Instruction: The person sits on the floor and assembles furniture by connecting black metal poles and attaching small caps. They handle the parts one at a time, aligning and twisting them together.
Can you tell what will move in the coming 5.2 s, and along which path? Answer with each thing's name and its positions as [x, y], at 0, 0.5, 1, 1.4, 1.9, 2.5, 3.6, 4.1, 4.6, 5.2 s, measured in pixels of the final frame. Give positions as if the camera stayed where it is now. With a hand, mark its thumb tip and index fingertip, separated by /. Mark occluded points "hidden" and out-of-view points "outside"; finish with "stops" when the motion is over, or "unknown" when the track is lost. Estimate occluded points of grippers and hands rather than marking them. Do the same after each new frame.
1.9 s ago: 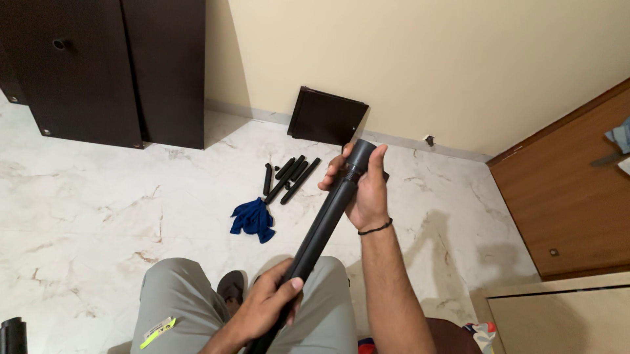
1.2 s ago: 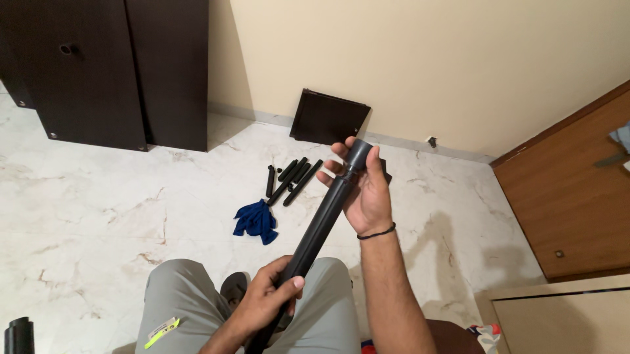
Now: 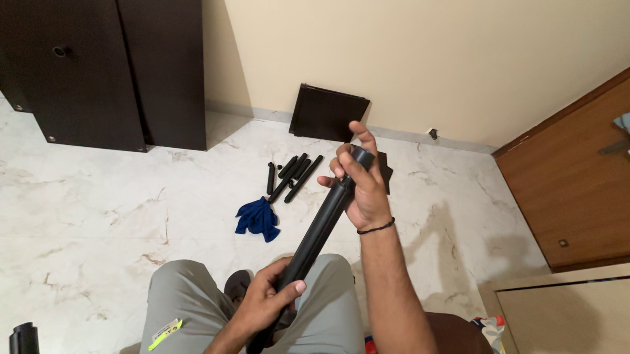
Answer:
long black pole: [303, 261] [299, 256] [294, 254] [296, 250] [296, 244] [282, 243] [212, 203] [179, 179] [189, 206] [205, 214]
black cylindrical cap: [360, 160] [346, 160] [344, 159] [343, 154] [327, 145] [302, 156] [178, 105] [186, 89] [176, 102] [196, 111]
left hand: [305, 284]/[306, 263] [299, 281]/[301, 262] [303, 273]/[296, 262] [305, 267]/[293, 262] [306, 263]/[304, 253] [294, 258]/[288, 251] [228, 218]/[223, 211] [190, 192]/[179, 190] [207, 222]/[200, 218] [220, 229]/[214, 224]
right hand: [347, 157]/[351, 130] [359, 160]/[351, 136] [365, 149]/[337, 143] [329, 149]/[338, 137] [341, 143]/[323, 132] [316, 147]/[293, 133] [182, 98]/[165, 90] [157, 87]/[181, 81] [167, 105]/[173, 84] [191, 113]/[191, 86]

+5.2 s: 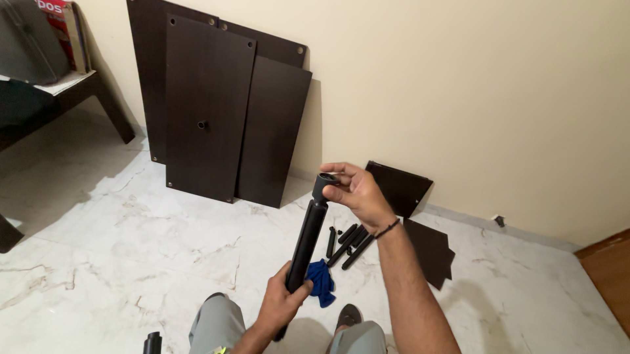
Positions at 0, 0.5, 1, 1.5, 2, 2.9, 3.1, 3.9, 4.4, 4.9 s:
long black pole: [300, 267] [301, 274] [301, 275] [301, 285] [306, 295] [310, 294] [305, 298] [280, 284] [291, 280] [291, 280]
black cylindrical cap: [324, 187] [326, 190] [325, 192] [337, 204] [341, 196] [326, 230] [317, 246] [286, 251] [299, 241] [299, 241]
long black pole: [343, 249] [343, 249] [343, 249] [343, 249] [343, 249] [343, 249] [343, 249] [343, 255] [341, 240] [326, 253]
black cylindrical cap: [363, 226] [363, 226] [363, 226] [363, 226] [363, 226] [363, 226] [363, 226] hidden hidden [335, 241]
left hand: [311, 283]/[305, 278] [316, 294]/[310, 289] [315, 292]/[309, 285] [312, 297]/[303, 288] [298, 298]/[316, 306] [309, 312]/[304, 306] [304, 315]/[297, 315] [283, 298]/[275, 292] [318, 269]/[315, 273] [319, 280]/[318, 282]
right hand: [323, 189]/[321, 169] [331, 193]/[316, 161] [332, 198]/[329, 173] [318, 221]/[322, 170] [325, 182]/[324, 187] [321, 249]/[314, 249] [314, 264]/[308, 266] [328, 278]/[332, 266] [325, 272]/[326, 271] [313, 298]/[320, 296]

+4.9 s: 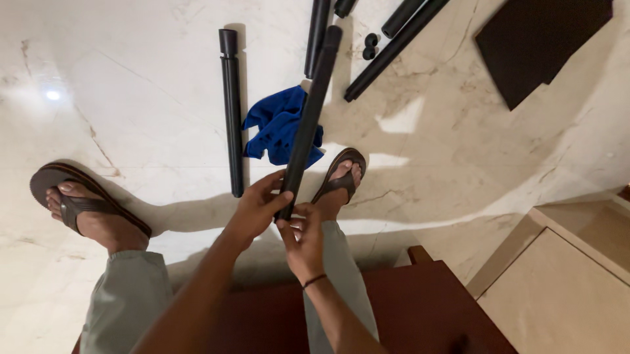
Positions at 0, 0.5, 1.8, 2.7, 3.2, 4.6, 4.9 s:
long black pole: [307, 133] [302, 167] outside outside outside outside outside
black cylindrical cap: [333, 38] [343, 65] outside outside outside outside outside
left hand: [291, 194]/[288, 172] [273, 239]/[277, 209] outside outside outside outside outside
right hand: [280, 223]/[294, 208] [302, 207]/[304, 182] unknown

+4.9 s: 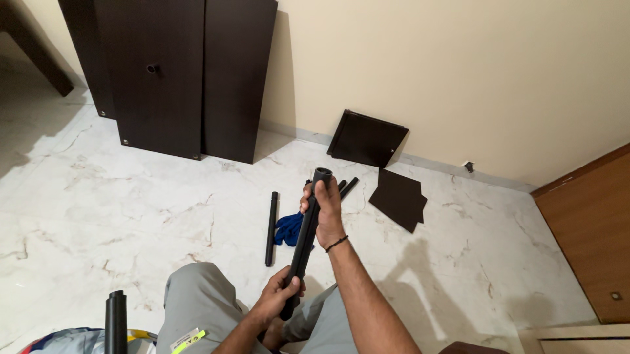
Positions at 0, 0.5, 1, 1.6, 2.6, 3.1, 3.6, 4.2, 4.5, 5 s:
long black pole: [301, 252] [300, 253] [298, 252] [299, 253] [289, 262] [292, 266] [292, 265] [293, 264] [295, 260] [295, 258]
black cylindrical cap: [322, 179] [318, 179] [315, 179] [319, 179] [311, 188] [327, 193] stops
right hand: [323, 181]/[314, 183] [330, 178]/[312, 184] [332, 177]/[303, 180] [331, 178]/[309, 181] [323, 187]/[304, 177] [314, 200]/[323, 190] [311, 184]/[317, 179] [333, 204]/[320, 195] [304, 194]/[317, 187] [316, 202]/[313, 193]

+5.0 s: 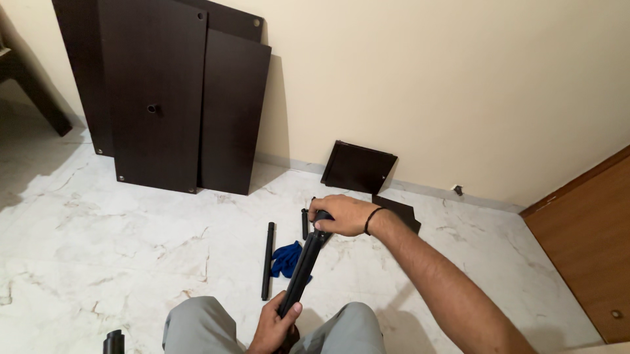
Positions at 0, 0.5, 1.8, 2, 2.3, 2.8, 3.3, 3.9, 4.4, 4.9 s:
long black pole: [296, 288] [293, 293] [297, 298] [296, 300] [293, 299] [290, 296] [286, 308] [288, 308] [287, 311] [298, 303]
black cylindrical cap: [323, 221] [319, 224] [327, 218] [328, 219] [327, 217] [330, 212] [329, 246] [325, 251] [324, 247] [327, 228]
left hand: [301, 304]/[297, 307] [300, 306]/[295, 309] [299, 306]/[303, 313] [301, 308]/[297, 315] [298, 305]/[294, 312] [292, 303]/[293, 309] [303, 314]/[297, 308] [304, 312]/[295, 313] [305, 308]/[294, 309] [310, 314]/[298, 316]
right hand: [317, 229]/[313, 220] [302, 220]/[309, 217] [328, 231]/[321, 223] [308, 215]/[314, 218] [316, 227]/[329, 219] [330, 212]/[324, 202] [317, 257]/[332, 241] [313, 261]/[333, 252] [316, 254]/[326, 246] [336, 228]/[327, 227]

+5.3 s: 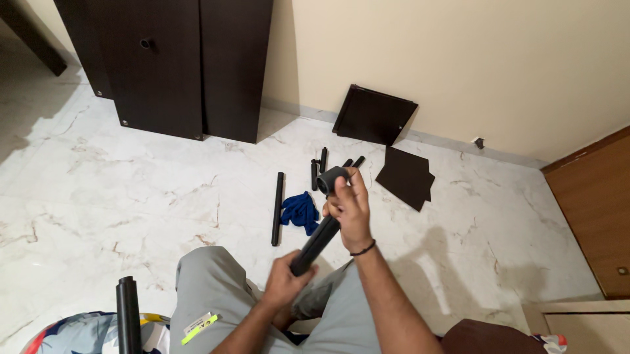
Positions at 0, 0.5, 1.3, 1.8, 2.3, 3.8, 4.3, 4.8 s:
black cylindrical cap: [332, 181] [313, 189] [347, 184] [344, 187] [335, 184] [339, 185] stops
left hand: [316, 269]/[307, 267] [319, 272]/[309, 273] [316, 265]/[308, 263] [318, 264]/[309, 265] [319, 266]/[307, 271] [299, 253]/[306, 275] stops
right hand: [341, 179]/[336, 178] [324, 184]/[315, 185] [343, 194]/[338, 172] [343, 202]/[337, 168] [333, 195]/[326, 165] [338, 186]/[344, 177] [345, 189]/[343, 176] [336, 194]/[348, 179]

